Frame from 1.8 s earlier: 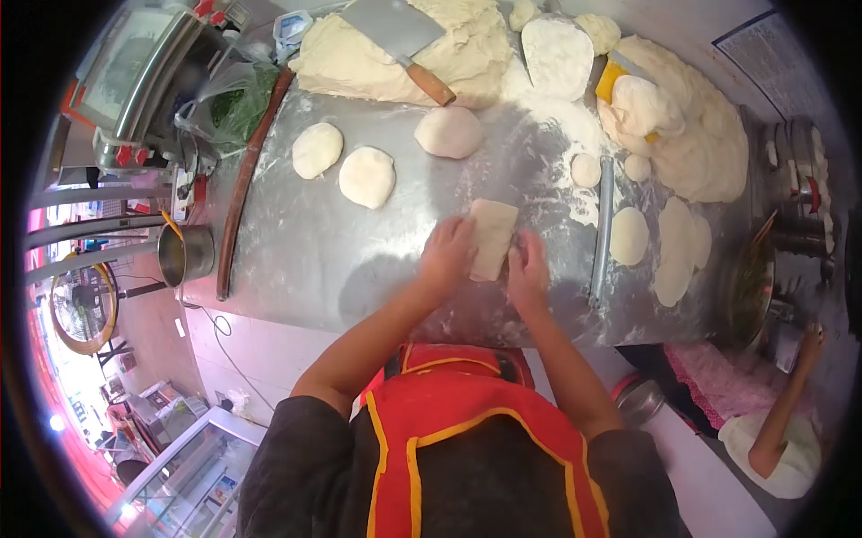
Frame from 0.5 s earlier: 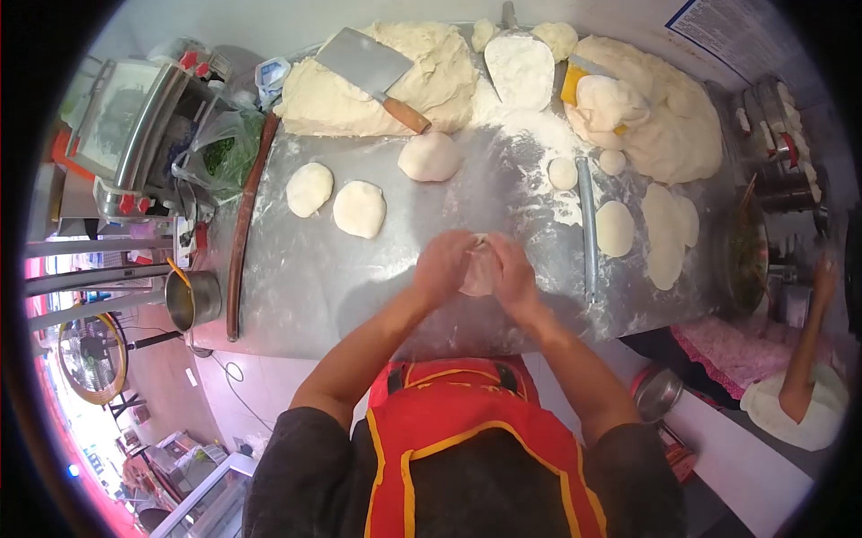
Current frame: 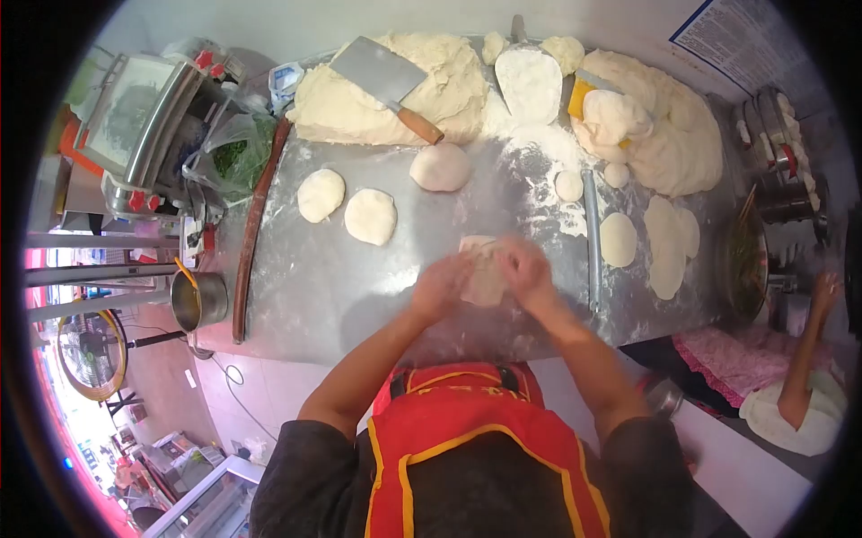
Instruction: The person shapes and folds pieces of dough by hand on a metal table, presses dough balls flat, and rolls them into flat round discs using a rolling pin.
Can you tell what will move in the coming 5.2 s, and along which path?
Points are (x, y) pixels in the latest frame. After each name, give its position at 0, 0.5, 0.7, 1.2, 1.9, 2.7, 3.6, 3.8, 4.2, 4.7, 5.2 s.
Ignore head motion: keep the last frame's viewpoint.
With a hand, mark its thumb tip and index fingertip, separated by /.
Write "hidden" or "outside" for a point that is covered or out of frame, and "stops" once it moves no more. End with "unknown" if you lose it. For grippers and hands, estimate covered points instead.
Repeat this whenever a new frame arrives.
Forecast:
dough piece: (483, 270) (454, 258) (477, 250) (478, 266) (484, 256) (473, 247) (462, 252) (466, 260) (464, 277) (471, 279) (542, 217)
left hand: (465, 278)/(469, 254) (403, 279)/(401, 273) (436, 250)/(426, 242) (468, 281)/(471, 256) (475, 263)/(470, 245) (486, 252)/(477, 219) (449, 245)/(426, 220) (451, 240)/(448, 227) (460, 270)/(449, 262) (447, 266)/(444, 258) (356, 243)/(337, 230)
right hand: (493, 267)/(496, 249) (462, 250)/(469, 250) (508, 268)/(519, 266) (488, 279)/(486, 257) (516, 266)/(491, 268) (508, 233)/(479, 247) (489, 211)/(488, 211) (481, 261)/(485, 250) (463, 254)/(472, 245) (466, 269)/(473, 246) (525, 211)/(538, 193)

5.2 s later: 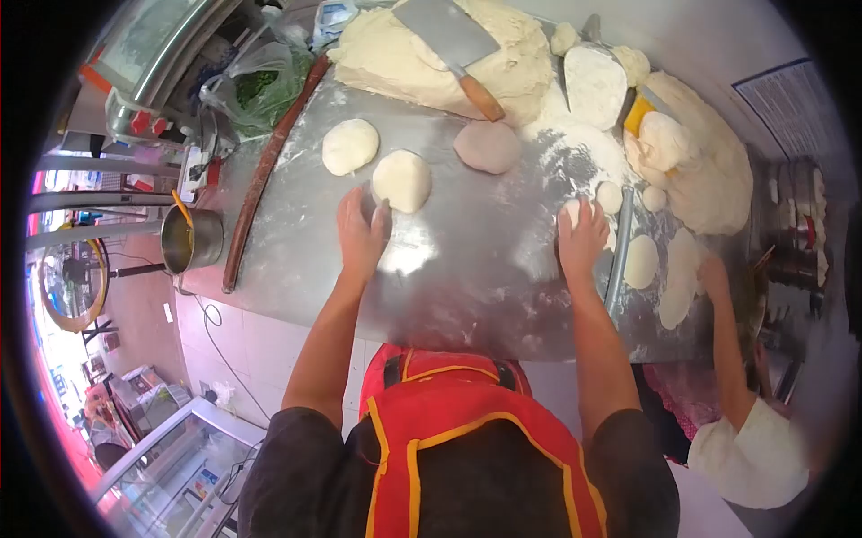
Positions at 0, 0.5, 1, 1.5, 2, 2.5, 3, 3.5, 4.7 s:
dough piece: (579, 223) (489, 249) (489, 249) (489, 249) (489, 249) (489, 249) (489, 249) (489, 249) (453, 236)
round dough ball: (401, 182) (411, 194) (349, 146) stops
round dough ball: (350, 147) (350, 147) (320, 113) (311, 116) stops
cleaver with wooden handle: (454, 48) (454, 48) (450, 44) (461, 41) (484, 17) (468, 18) outside (468, 18) (472, 23)
left hand: (383, 208)/(363, 189) (409, 187)/(390, 178) (306, 109)/(292, 109) (308, 166)/(285, 148) (340, 158)/(327, 132) (346, 157)/(334, 133) (339, 174)/(329, 155) (334, 188)/(324, 167) (449, 226)/(440, 220)
right hand: (565, 214)/(582, 198) (440, 225)/(452, 195) (425, 107)/(440, 76) (468, 79)/(488, 69) (481, 60)/(484, 60) (488, 57)/(500, 46) (496, 25)/(505, 27) (517, 52)/(522, 38) (508, 233)/(514, 211)

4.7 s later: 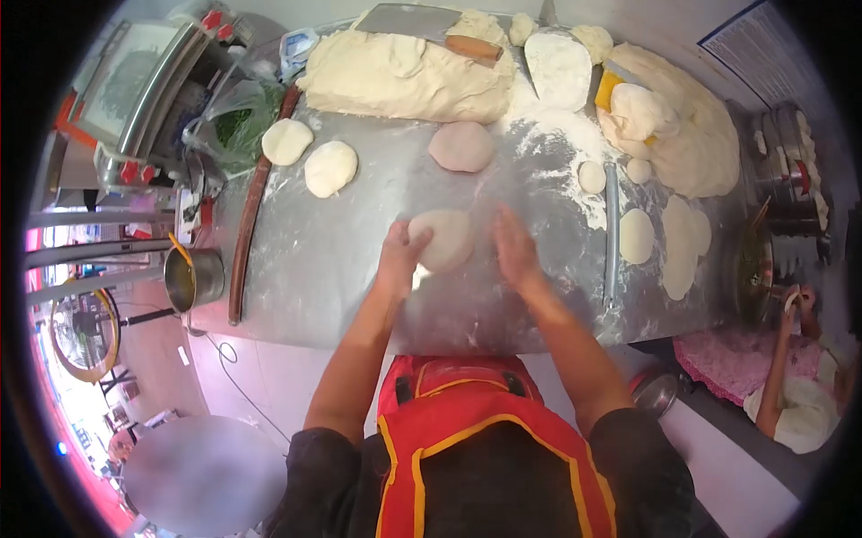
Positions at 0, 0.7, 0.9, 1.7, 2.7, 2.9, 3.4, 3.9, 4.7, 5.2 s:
dough piece: (440, 239) (422, 266) (427, 266) (465, 263) (420, 261) (414, 261) (414, 261) (414, 261) (413, 251) (438, 264)
long wooden rolling pin: (252, 202) (252, 202) (252, 202) (250, 212) (271, 303) (356, 304) (396, 289) (385, 269) (380, 293) (397, 307)
left hand: (433, 229)/(424, 225) (437, 267)/(422, 234) (432, 259)/(415, 229) (253, 263)/(232, 252) (303, 393)/(291, 393) (333, 369)/(319, 363) (339, 306)/(312, 285) (332, 282)/(300, 259) (331, 317)/(329, 305) (350, 340)/(339, 322)
right hand: (493, 227)/(497, 205) (413, 269)/(418, 234) (418, 260)/(421, 227) (436, 282)/(444, 244) (399, 297)/(405, 253) (429, 294)/(424, 254) (472, 249)/(475, 214) (459, 232)/(463, 197) (382, 239)/(388, 213) (467, 279)/(473, 261)

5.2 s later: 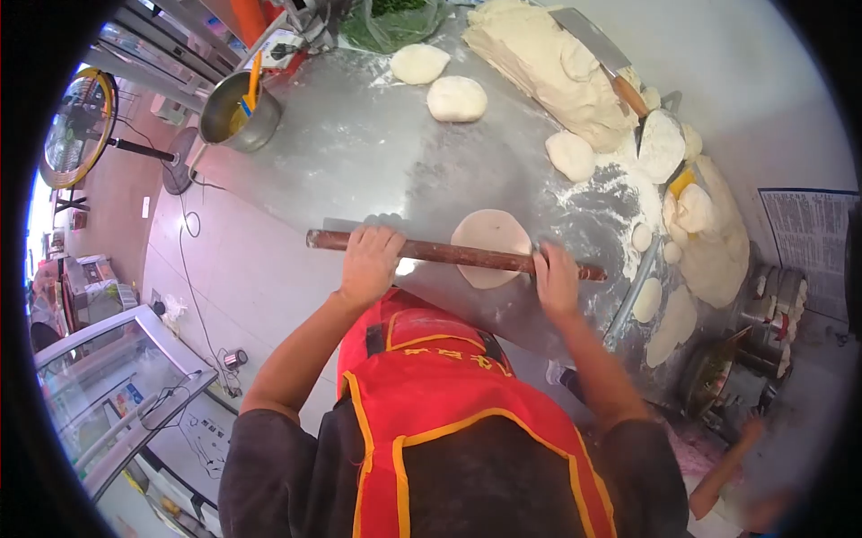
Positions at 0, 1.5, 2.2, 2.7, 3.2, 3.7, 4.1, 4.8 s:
dough piece: (492, 247) (492, 247) (494, 230) (586, 262) (564, 320) (514, 310) (473, 205) (494, 244)
long wooden rolling pin: (458, 254) (491, 207) (422, 175) (417, 165) (417, 165) (417, 165) (417, 165) (404, 184)
left hand: (398, 262)/(402, 238) (462, 149)/(449, 112) (358, 233)/(345, 218) (510, 249)/(510, 235) (510, 288)/(528, 261) (495, 311)/(487, 298) (452, 190)/(448, 168) (371, 228)/(361, 210)
right hand: (532, 262)/(542, 249) (579, 206)/(602, 187) (527, 232)/(546, 223) (617, 282)/(622, 271) (551, 325)/(557, 314) (504, 317)/(528, 291) (459, 196)/(479, 166) (520, 258)/(538, 224)

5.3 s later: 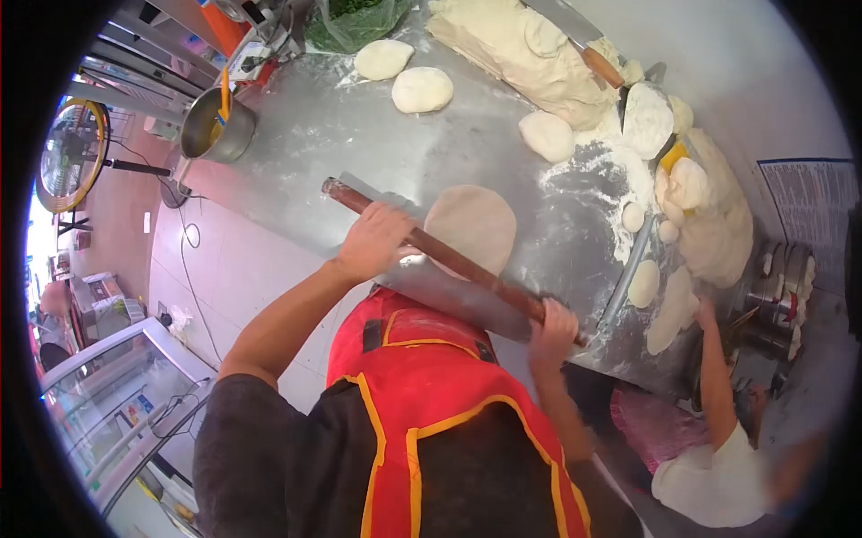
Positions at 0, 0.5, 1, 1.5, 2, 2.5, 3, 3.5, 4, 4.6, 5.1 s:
dough piece: (470, 231) (470, 231) (470, 231) (470, 231) (470, 231) (470, 231) (470, 231) (478, 222) (396, 242) (383, 257) (418, 212)
round dough ball: (547, 136) (547, 136) (547, 136) (547, 136) (547, 136) (547, 136) (547, 136) (547, 136) (547, 133) (497, 115) (497, 115)
long wooden rolling pin: (457, 261) (495, 204) (467, 243) (475, 243) (483, 274) (495, 278) (495, 277) (371, 179) stops
left hand: (408, 247)/(414, 219) (490, 134)/(487, 98) (426, 188)/(424, 150) (437, 183)/(436, 150) (498, 250)/(513, 222) (523, 251)/(533, 218) (455, 248)/(463, 225) (336, 239)/(321, 221) (430, 232)/(431, 212) (412, 246)/(414, 237) (465, 217)/(477, 200)
right hand: (533, 321)/(547, 299) (588, 229)/(612, 214) (537, 278)/(563, 258) (522, 294)/(546, 269) (501, 367)/(508, 359) (503, 374)/(513, 367) (549, 345)/(561, 330) (518, 218)/(532, 206) (545, 149)/(570, 141) (605, 155)/(626, 156) (563, 237)/(584, 212)

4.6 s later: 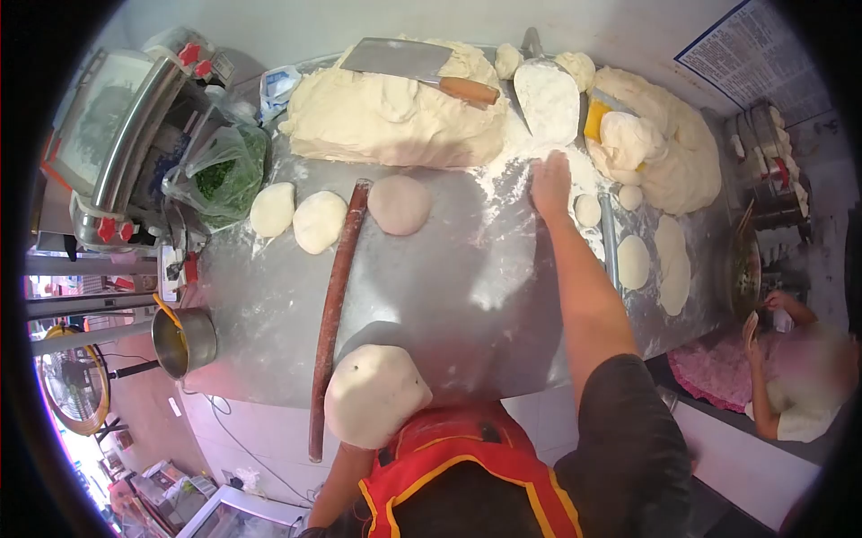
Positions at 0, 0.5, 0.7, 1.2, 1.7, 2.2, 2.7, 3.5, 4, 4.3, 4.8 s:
dough piece: (374, 394) (376, 353) (447, 276) (471, 305) (473, 303) (456, 290) stops
long wooden rolling pin: (330, 316) (330, 316) (330, 316) (330, 316) (328, 321) (429, 367) (379, 338) (431, 349) (479, 374) (430, 356) (427, 363)
left hand: (389, 382)/(387, 375) (414, 348)/(416, 325) (469, 300)/(463, 263) (430, 361)/(418, 346) (337, 366)/(313, 353) (414, 411)/(399, 397) (350, 416)/(328, 405) (391, 433)/(377, 434) (451, 442)/(435, 440) (405, 427)/(391, 425) (385, 433)/(373, 424)
right hand: (527, 165)/(548, 151) (524, 287)/(532, 251) (504, 287)/(495, 266) (508, 287)/(523, 256) (429, 311)/(444, 273) (495, 338)/(489, 304) (354, 246)/(342, 212) (441, 290)/(422, 260) (518, 334)/(504, 305) (458, 313)/(442, 282) (472, 327)/(454, 305)

